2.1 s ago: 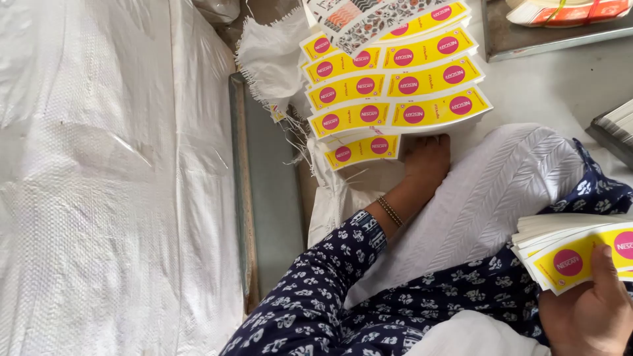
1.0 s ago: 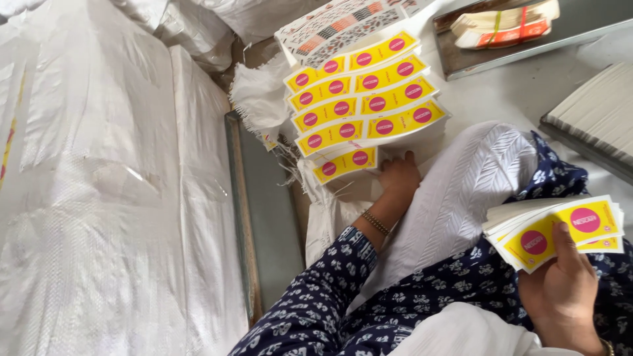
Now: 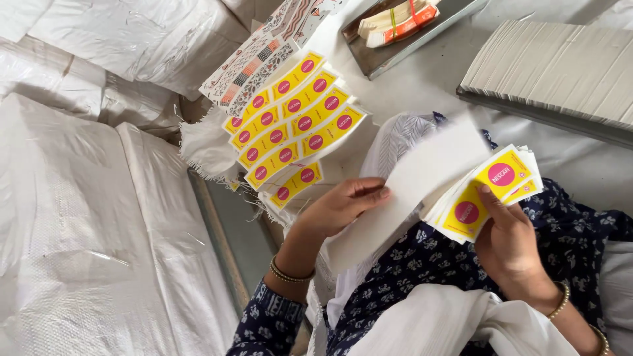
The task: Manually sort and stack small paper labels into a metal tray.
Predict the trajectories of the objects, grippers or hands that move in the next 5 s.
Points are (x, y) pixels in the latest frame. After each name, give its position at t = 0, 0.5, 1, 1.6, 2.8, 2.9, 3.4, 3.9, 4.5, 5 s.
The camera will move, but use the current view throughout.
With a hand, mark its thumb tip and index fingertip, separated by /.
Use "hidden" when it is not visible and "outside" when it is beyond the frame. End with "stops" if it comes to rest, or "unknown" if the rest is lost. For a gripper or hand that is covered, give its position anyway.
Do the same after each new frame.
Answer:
stack of yellow Nescafe labels: (483, 195) (535, 182) (480, 188) (495, 180) (498, 195) (501, 192) (569, 183) (506, 193) (484, 211) (392, 186)
single yellow label with white back: (364, 235) (373, 222) (334, 244) (456, 171) (465, 180) (470, 184) (570, 181) hidden hidden hidden
single yellow label with white back: (435, 163) (424, 198) (406, 194) (406, 194) hidden hidden (450, 203) (457, 211) hidden hidden
left hand: (388, 198)/(394, 200) (395, 197)/(384, 192) (364, 220)/(368, 205) (445, 249)/(455, 245) (415, 183)/(411, 172) (442, 194)/(434, 180) (440, 221)/(439, 182) (447, 196)/(460, 201) (476, 210)/(502, 176) (362, 195)/(367, 166)
right hand: (487, 190)/(477, 178) (552, 185)/(519, 165) (488, 184)/(475, 164) (480, 193)/(467, 180) (509, 190)/(484, 166) (547, 195)/(494, 158) (568, 176)/(554, 163) (489, 208)/(468, 190) (484, 215)/(458, 195) (399, 208)/(456, 149)

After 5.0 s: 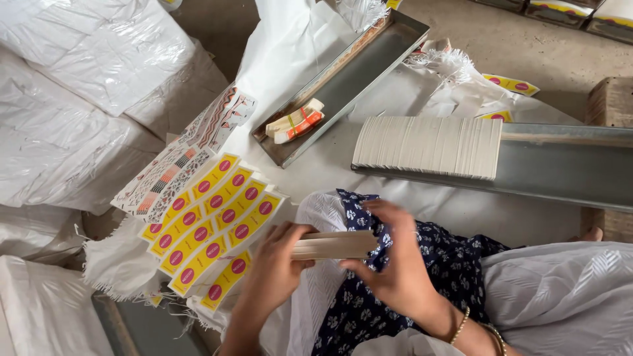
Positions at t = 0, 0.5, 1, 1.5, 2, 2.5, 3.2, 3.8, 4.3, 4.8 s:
stack of yellow Nescafe labels: (334, 245) (319, 245) (327, 249) (359, 243) (365, 243) (343, 243) (356, 238) (351, 239) (344, 227) (339, 225)
left hand: (312, 259)/(311, 231) (320, 273)/(312, 219) (274, 268)/(288, 238) (340, 226)/(333, 210) (340, 220)/(334, 207) (273, 270)/(290, 236) (351, 216)/(338, 198) (337, 223)/(327, 204) (328, 237)/(326, 211) (310, 237)/(300, 206)
right hand: (344, 264)/(373, 205) (346, 260)/(333, 224) (341, 267)/(336, 225) (355, 267)/(353, 217) (361, 260)/(358, 206) (374, 251)/(351, 223) (357, 249)/(353, 217) (342, 255)/(357, 223) (342, 241)/(354, 211) (340, 238)/(344, 205)

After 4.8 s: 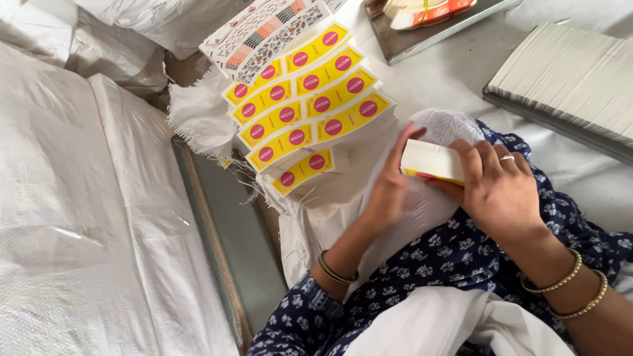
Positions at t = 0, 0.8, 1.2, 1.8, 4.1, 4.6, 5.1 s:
stack of yellow Nescafe labels: (442, 163) (444, 166) (456, 159) outside hidden hidden hidden
stack of yellow Nescafe labels: (338, 96) (338, 96) (338, 96) (338, 96) (338, 96) (338, 96) (292, 96)
left hand: (403, 166)/(400, 126) (439, 174)/(426, 118) (430, 161)/(440, 122) outside (423, 69)/(419, 48) (339, 116)/(324, 92) (327, 97)/(324, 87)
right hand: (434, 179)/(458, 142) (434, 182)/(457, 146) (476, 183)/(478, 146) outside unknown

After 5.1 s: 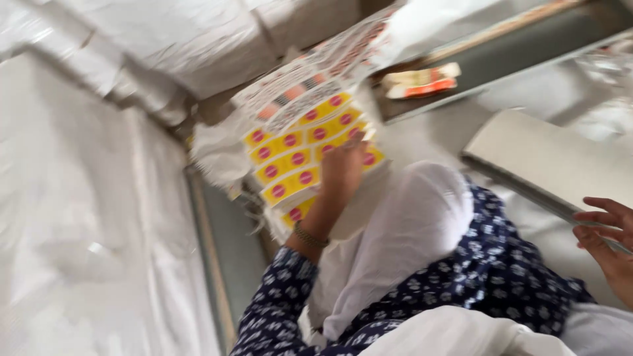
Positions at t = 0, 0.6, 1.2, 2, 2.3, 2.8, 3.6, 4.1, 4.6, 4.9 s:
stack of yellow Nescafe labels: (342, 144) (331, 149) (329, 150) (417, 126) (441, 219) (510, 244) (602, 195) (595, 202) (619, 200) (623, 196)
left hand: (364, 145)/(360, 135) (340, 169)/(325, 144) (277, 149)/(271, 135) (271, 151)/(268, 146) (314, 157)/(313, 145) (491, 235)/(493, 214) (560, 142)/(557, 149) (590, 191)/(586, 199) (600, 181)/(602, 192) (605, 180)/(596, 183)
right hand: (572, 228)/(587, 205) (389, 121)/(375, 137) (320, 125)/(344, 116) (416, 95)/(424, 98) (441, 176)/(456, 172) (623, 241)/(556, 216) outside/(632, 201) (628, 199)/(617, 199) outside outside

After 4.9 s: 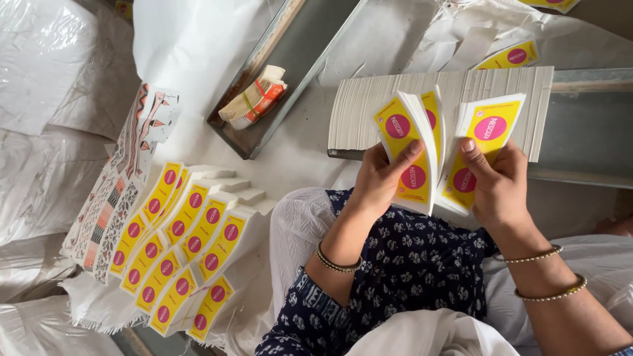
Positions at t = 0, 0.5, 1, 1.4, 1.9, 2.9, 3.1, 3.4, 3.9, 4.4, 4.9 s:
stack of yellow Nescafe labels: (445, 151) (445, 147) (364, 142) (428, 151) (317, 237) (307, 247) (312, 246) (318, 247) (318, 249) (297, 248) (299, 251)
left hand: (420, 150)/(423, 147) (431, 156)/(424, 142) (364, 137)/(374, 143) (422, 148)/(414, 139) (296, 294)/(278, 240) (244, 297)/(248, 250) (240, 307)/(234, 257) (321, 264)/(287, 236) (308, 264)/(294, 237) (289, 259)/(281, 235) (278, 289)/(255, 246)
right hand: (466, 143)/(464, 133) (459, 144)/(467, 143) (520, 119)/(510, 120) (460, 156)/(458, 137) (348, 237)/(333, 210) (334, 253)/(319, 228) (335, 248)/(322, 229) (359, 222)/(351, 200) (320, 268)/(309, 231) (312, 252)/(294, 229) (316, 248)/(304, 228)

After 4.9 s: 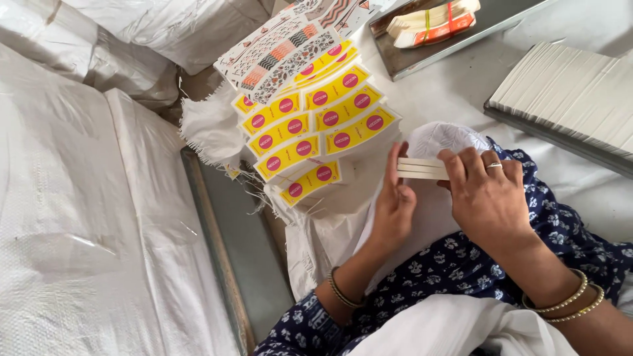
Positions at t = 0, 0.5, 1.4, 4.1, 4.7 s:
stack of yellow Nescafe labels: (321, 60) (321, 60) (321, 60) (319, 63) (299, 58)
patterned printed paper sheet: (292, 42) (292, 42) (292, 42) (303, 25) (284, 25)
left hand: (405, 186)/(390, 144) (409, 172)/(414, 154) (419, 161)/(418, 139) (334, 74)/(320, 55) (301, 39)/(307, 46)
right hand: (445, 178)/(446, 154) (455, 188)/(453, 162) (467, 179)/(470, 153) (522, 131)/(521, 108) (326, 102)/(333, 68)

